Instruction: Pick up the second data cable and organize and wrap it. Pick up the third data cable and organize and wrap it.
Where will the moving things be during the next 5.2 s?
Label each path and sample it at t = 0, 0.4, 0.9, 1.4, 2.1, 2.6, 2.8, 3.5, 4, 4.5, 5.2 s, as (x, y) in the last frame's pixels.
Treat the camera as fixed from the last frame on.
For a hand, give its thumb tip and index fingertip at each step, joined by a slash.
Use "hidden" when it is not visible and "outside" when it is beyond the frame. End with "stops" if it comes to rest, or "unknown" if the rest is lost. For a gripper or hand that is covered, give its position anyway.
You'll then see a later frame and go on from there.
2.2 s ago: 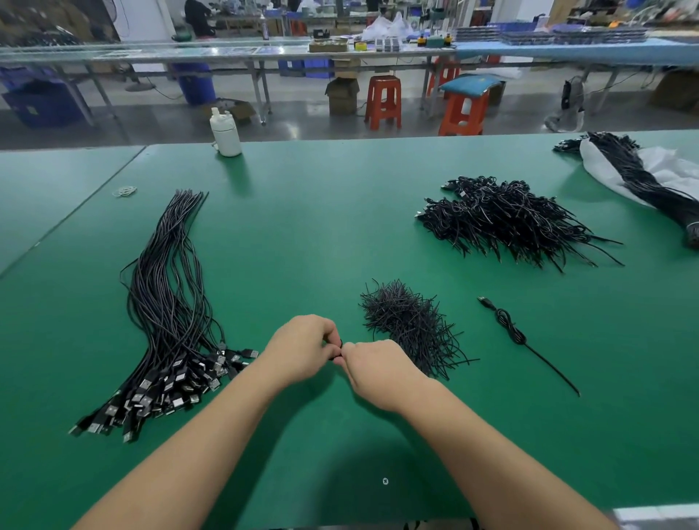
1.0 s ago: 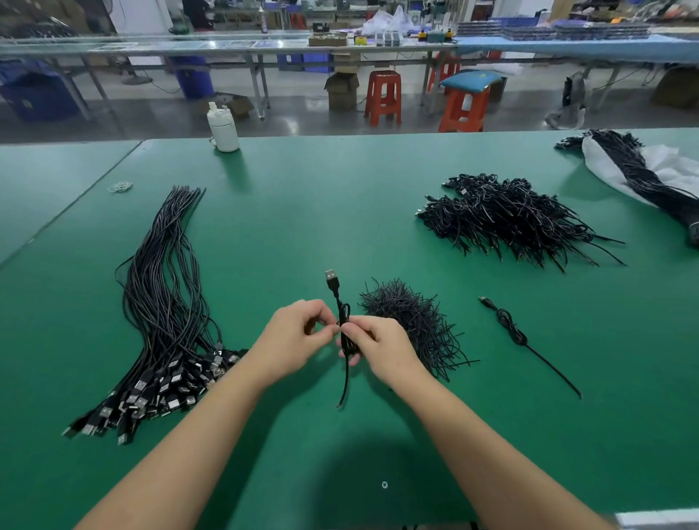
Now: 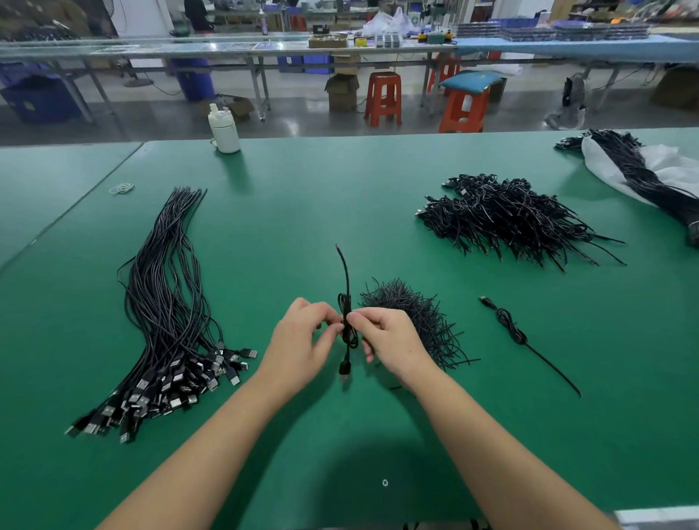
black USB data cable: (347, 321) (354, 331) (348, 324) (363, 330) (489, 319) (515, 313) (516, 316) (522, 326) stops
black USB data cable: hidden hidden hidden hidden hidden hidden hidden (215, 336) (242, 319) (332, 345) (339, 353)
left hand: (340, 325)/(338, 328) (341, 329)/(339, 330) (332, 321)/(334, 322) (341, 323)/(346, 321) (304, 345)/(306, 338) (301, 345)/(305, 338) (301, 345)/(306, 338) (191, 338)/(218, 330) (248, 321)/(239, 324) (332, 336)/(329, 343) (333, 316)/(354, 308)
right hand: (349, 315)/(343, 318) (352, 312)/(343, 317) (349, 319)/(343, 326) (359, 320)/(359, 345) (485, 323)/(507, 336) (510, 317)/(534, 318) (479, 297)/(492, 296) (339, 362)/(348, 364) (336, 361)/(340, 363) (331, 321)/(320, 330) (333, 328)/(333, 347)

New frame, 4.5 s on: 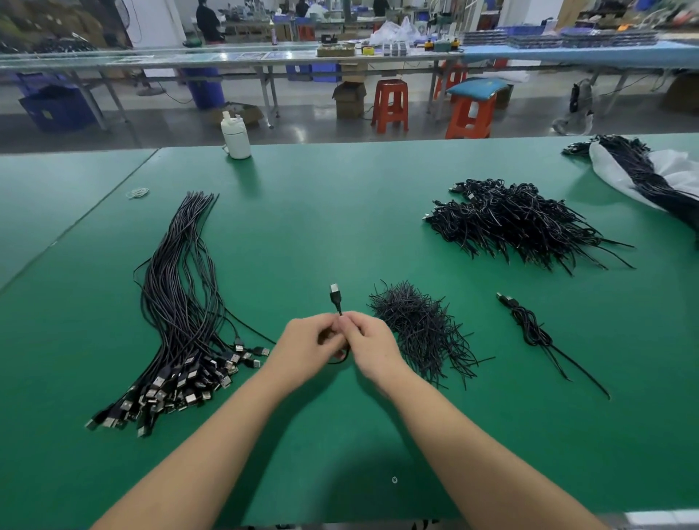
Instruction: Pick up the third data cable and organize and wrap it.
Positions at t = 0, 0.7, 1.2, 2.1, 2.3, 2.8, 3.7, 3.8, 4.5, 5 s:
black USB data cable: (343, 344) (349, 351) (332, 328) (309, 328) (301, 322) (321, 318) (335, 313) (331, 306) (321, 308) (343, 330)
left hand: (343, 335)/(340, 342) (344, 315)/(365, 308) (300, 269)/(336, 270) (284, 284)/(311, 282) (285, 271)/(305, 273) (307, 307)/(318, 321) (330, 320)/(337, 343) (322, 301)/(338, 319) (313, 279)/(337, 284) (346, 306)/(365, 321)
right hand: (342, 321)/(331, 329) (343, 327)/(344, 346) (333, 331)/(331, 354) (324, 338)/(325, 359) (322, 334)/(324, 353) (329, 325)/(328, 339) (343, 302)/(341, 321) (341, 301)/(340, 321) (334, 334)/(332, 349) (330, 355)/(334, 332)

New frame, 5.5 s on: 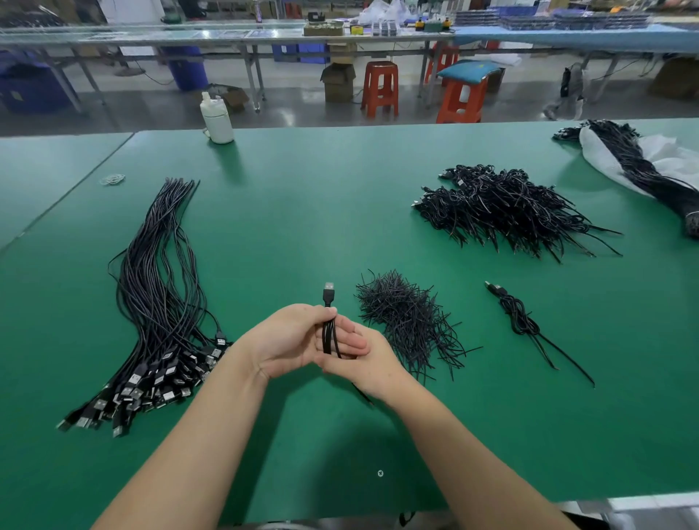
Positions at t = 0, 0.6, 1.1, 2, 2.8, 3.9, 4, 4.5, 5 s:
black USB data cable: (330, 337) (342, 325) (349, 325) (367, 309) (378, 313) (351, 333) (350, 334) (344, 344) (338, 353)
black twist tie: hidden hidden hidden hidden (358, 329) (360, 334) (360, 333) (352, 335) (342, 342)
left hand: (338, 314)/(358, 333) (329, 315)/(344, 333) (348, 306)/(338, 320) (371, 307)/(372, 313) (350, 332)/(348, 333) (340, 347)/(342, 346) (340, 349)/(344, 348) (329, 341)/(342, 346) (335, 341)/(339, 346)
right hand: (317, 360)/(322, 345) (347, 340)/(346, 330) (353, 337)/(356, 338) (372, 323)/(360, 333) (383, 317)/(386, 335) (352, 337)/(356, 358) (351, 337)/(357, 357) (346, 341)/(340, 362) (340, 352)/(345, 371)

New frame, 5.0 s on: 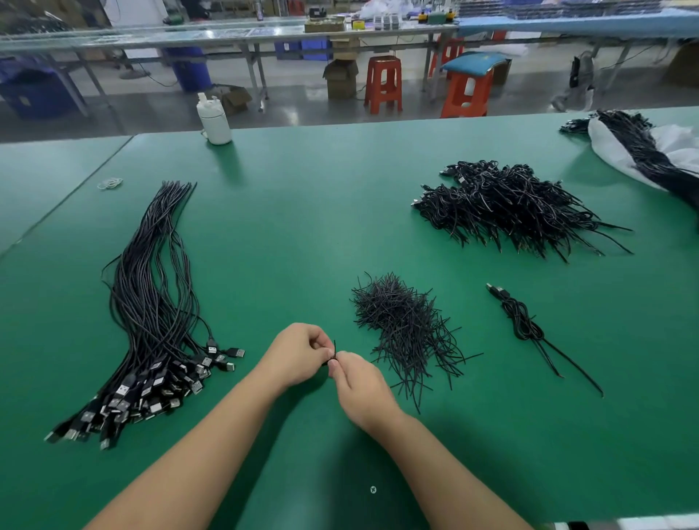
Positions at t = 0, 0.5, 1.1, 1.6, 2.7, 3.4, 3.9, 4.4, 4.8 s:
black USB data cable: (331, 362) (317, 363) (318, 367) (319, 359) (334, 329) (332, 335) (332, 322) (340, 330) (340, 332)
left hand: (327, 349)/(332, 354) (320, 342)/(317, 363) (306, 356)/(312, 356) (310, 354)/(308, 358) (327, 332)/(326, 334) (327, 341)/(321, 338) (320, 324)/(318, 329) (318, 333)/(315, 335) (330, 334)/(324, 336)
right hand: (332, 360)/(338, 380) (320, 364)/(331, 382) (317, 369)/(328, 376) (318, 365)/(328, 364) (348, 331)/(325, 312) (340, 333)/(324, 318) (331, 325)/(330, 310) (330, 344)/(322, 325) (336, 324)/(342, 313)

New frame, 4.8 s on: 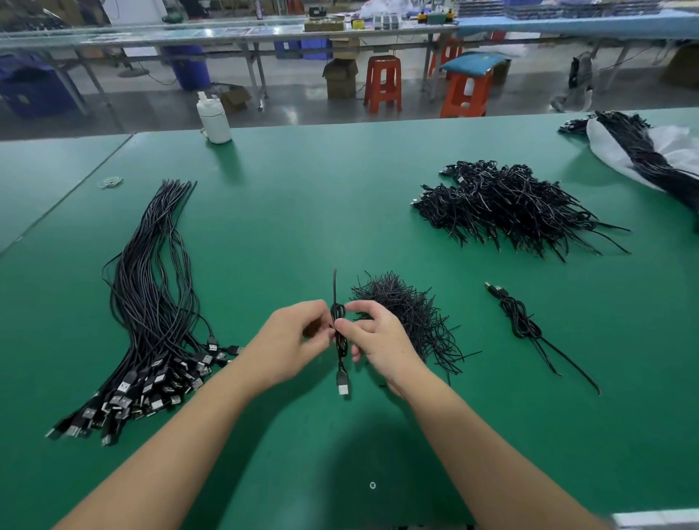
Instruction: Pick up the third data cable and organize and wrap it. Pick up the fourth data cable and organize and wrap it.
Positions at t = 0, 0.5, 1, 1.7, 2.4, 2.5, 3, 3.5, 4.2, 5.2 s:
black USB data cable: (340, 330) (343, 325) (357, 331) (504, 310) (505, 305) (510, 306) (517, 311) (525, 317) stops
black USB data cable: hidden hidden hidden hidden hidden hidden hidden hidden (250, 312) (342, 342)
left hand: (330, 331)/(324, 334) (326, 323)/(324, 326) (325, 333)/(341, 332) (296, 334)/(299, 331) (295, 336)/(296, 334) (295, 336)/(296, 333) (294, 335)/(296, 333) (244, 333)/(271, 317) (238, 312)/(245, 311) (348, 294)/(371, 287)
right hand: (336, 322)/(342, 311) (339, 332)/(331, 318) (352, 320)/(349, 346) (501, 320)/(522, 336) (498, 312)/(535, 294) (507, 315)/(543, 303) (467, 298)/(473, 287) (457, 312)/(455, 306) (455, 312)/(453, 305) (347, 307)/(339, 324)

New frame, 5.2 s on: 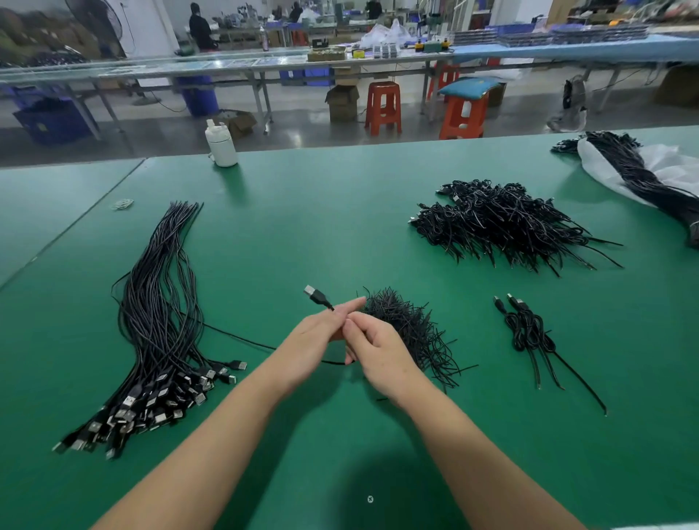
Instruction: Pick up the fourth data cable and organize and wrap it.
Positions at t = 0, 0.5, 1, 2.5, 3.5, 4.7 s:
black USB data cable: (339, 355) (339, 346) (320, 348) (323, 320) (329, 332) (346, 346)
left hand: (344, 308)/(367, 301) (285, 262)/(319, 266) (307, 311)/(335, 317) (314, 312)/(331, 321) (329, 299)/(343, 315) (353, 338)/(342, 347)
right hand: (344, 321)/(336, 338) (349, 343)/(349, 366) (323, 342)/(329, 368) (334, 326)/(333, 344) (318, 362)/(324, 326) (350, 358)/(349, 356)

